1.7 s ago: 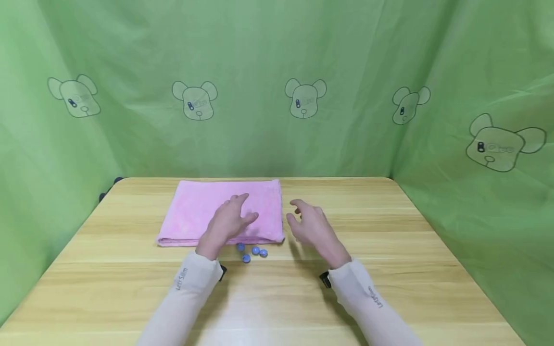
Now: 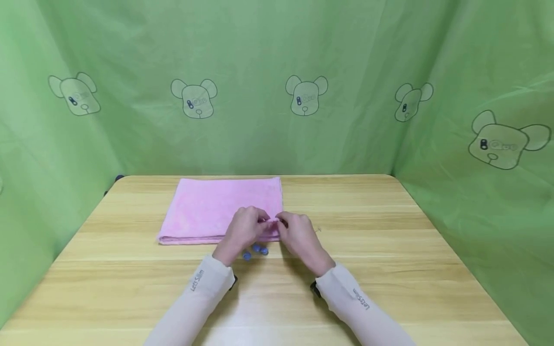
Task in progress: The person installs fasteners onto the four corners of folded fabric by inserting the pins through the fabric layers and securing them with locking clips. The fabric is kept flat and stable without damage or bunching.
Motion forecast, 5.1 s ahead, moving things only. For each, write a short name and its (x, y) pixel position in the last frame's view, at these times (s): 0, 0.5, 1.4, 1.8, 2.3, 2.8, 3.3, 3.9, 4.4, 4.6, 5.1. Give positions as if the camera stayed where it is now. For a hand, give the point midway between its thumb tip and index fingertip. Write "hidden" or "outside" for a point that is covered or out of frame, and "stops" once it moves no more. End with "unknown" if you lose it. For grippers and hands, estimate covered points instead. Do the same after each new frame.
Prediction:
small metal fastener pin: (318, 230) (317, 230) (315, 230) (315, 230) (307, 216) (279, 217) hidden hidden hidden hidden hidden
left hand: (285, 224) (280, 217) (275, 213) (275, 212) (274, 211) (276, 210) (276, 208) stops
right hand: (290, 220) (313, 203) (330, 229) (332, 231) (322, 218) (293, 219) (282, 215) stops

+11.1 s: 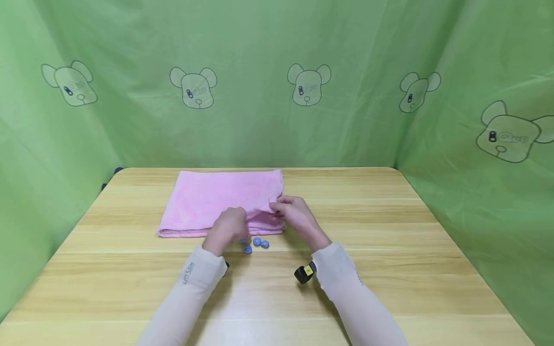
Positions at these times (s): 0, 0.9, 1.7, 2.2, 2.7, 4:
blue round locking clip: (242, 240) hidden (262, 197) (264, 197) stops
left hand: (261, 237) (276, 205) (276, 195) (277, 197) stops

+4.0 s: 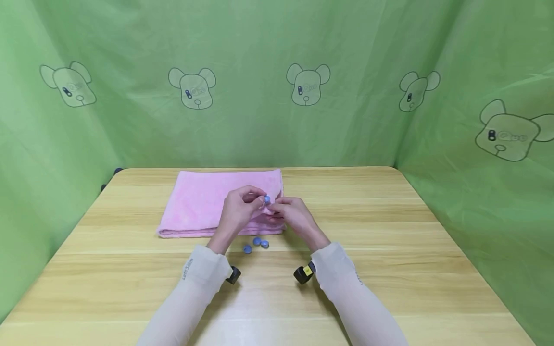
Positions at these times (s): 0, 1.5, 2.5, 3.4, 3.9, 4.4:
left hand: (280, 197) (278, 201) (275, 205) (229, 197) (229, 192) (270, 212)
right hand: (281, 206) (280, 200) (281, 201) (289, 199) (291, 200) (287, 216)

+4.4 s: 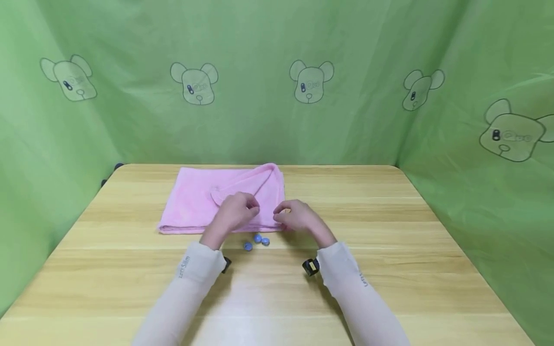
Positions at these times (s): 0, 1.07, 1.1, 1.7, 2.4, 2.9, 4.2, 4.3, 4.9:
small metal fastener pin: hidden hidden hidden hidden (307, 217) (307, 219) (268, 201) (268, 201) hidden
left hand: (272, 209) (281, 208) (281, 207) (273, 199) (272, 198) (273, 198) (273, 197) stops
right hand: (288, 214) (288, 200) (288, 200) (311, 197) (323, 216) (321, 221) (284, 202) stops

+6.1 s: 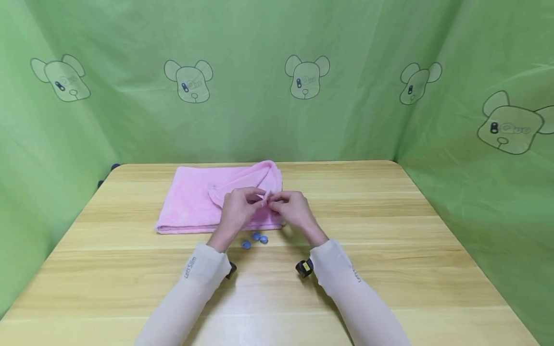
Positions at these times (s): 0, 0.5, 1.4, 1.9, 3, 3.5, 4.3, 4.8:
left hand: (280, 197) (279, 195) (281, 200) (280, 201) (269, 209) (265, 238) (267, 240) (272, 187)

